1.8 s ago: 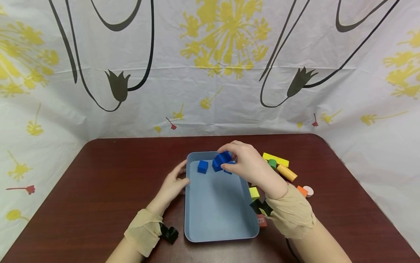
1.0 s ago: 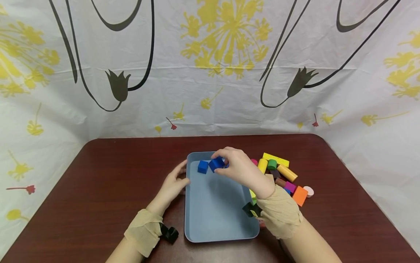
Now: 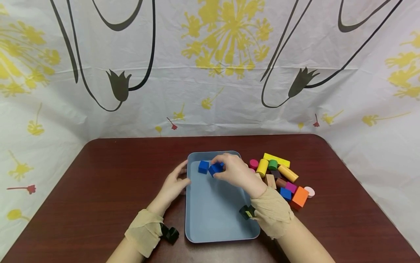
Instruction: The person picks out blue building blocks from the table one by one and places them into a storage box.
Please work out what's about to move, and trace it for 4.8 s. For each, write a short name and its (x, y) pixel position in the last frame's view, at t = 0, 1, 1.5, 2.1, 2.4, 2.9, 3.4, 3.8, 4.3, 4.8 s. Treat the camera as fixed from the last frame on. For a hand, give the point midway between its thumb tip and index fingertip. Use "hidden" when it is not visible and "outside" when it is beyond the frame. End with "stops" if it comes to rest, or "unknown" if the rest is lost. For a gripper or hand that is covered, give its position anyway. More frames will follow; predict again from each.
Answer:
right hand: (215, 171) (218, 175) (217, 175) (216, 175) (216, 175) (216, 174) (216, 172) (216, 170) (220, 167) (232, 169)

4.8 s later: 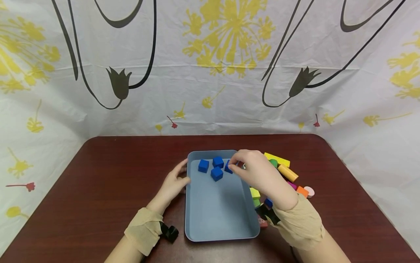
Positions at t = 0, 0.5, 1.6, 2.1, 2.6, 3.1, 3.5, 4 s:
right hand: (233, 168) (247, 168) (271, 171) (280, 174) (282, 181) (283, 185) (283, 190) (284, 193)

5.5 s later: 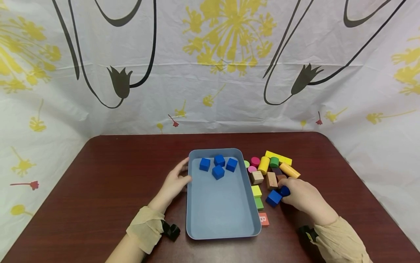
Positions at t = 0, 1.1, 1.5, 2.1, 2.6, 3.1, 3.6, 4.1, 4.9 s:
blue cube block: (285, 191) (285, 191) (285, 190) (288, 187) (288, 182) (284, 175) (279, 171) (272, 168) (258, 166)
right hand: (285, 194) (284, 194) (285, 193) (286, 189) (286, 185) (282, 177) (276, 172) (269, 169) (254, 168)

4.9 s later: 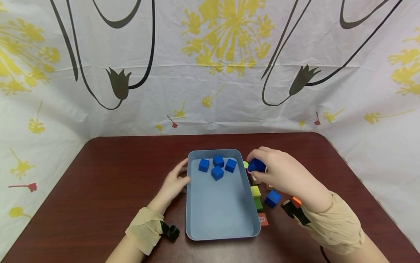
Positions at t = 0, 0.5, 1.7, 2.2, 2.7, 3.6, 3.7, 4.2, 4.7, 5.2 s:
blue cube block: (257, 167) (246, 166) (232, 166) (227, 165) (219, 172) (214, 186) (214, 187) (214, 190) stops
right hand: (253, 168) (244, 168) (229, 168) (224, 168) (216, 174) (213, 189) (213, 191) (214, 194) stops

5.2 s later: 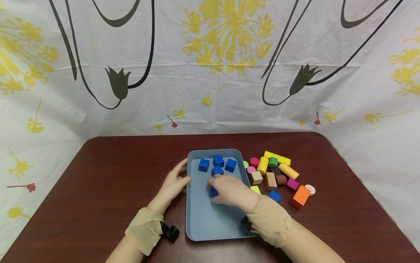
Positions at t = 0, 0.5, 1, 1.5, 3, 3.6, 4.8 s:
right hand: (213, 196) (212, 193) (212, 190) (217, 185) (250, 177) (266, 177) (273, 194)

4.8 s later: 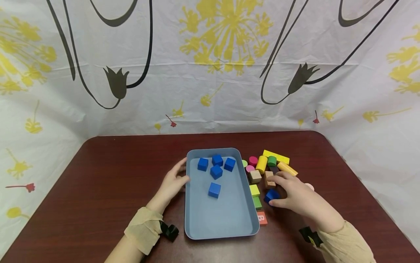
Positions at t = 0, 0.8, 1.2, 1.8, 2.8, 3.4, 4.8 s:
blue cube block: (272, 197) (272, 197) (272, 197) (272, 198) (272, 199) (272, 199) (276, 186)
right hand: (271, 193) (271, 199) (270, 200) (267, 202) (270, 203) (271, 204) (274, 189)

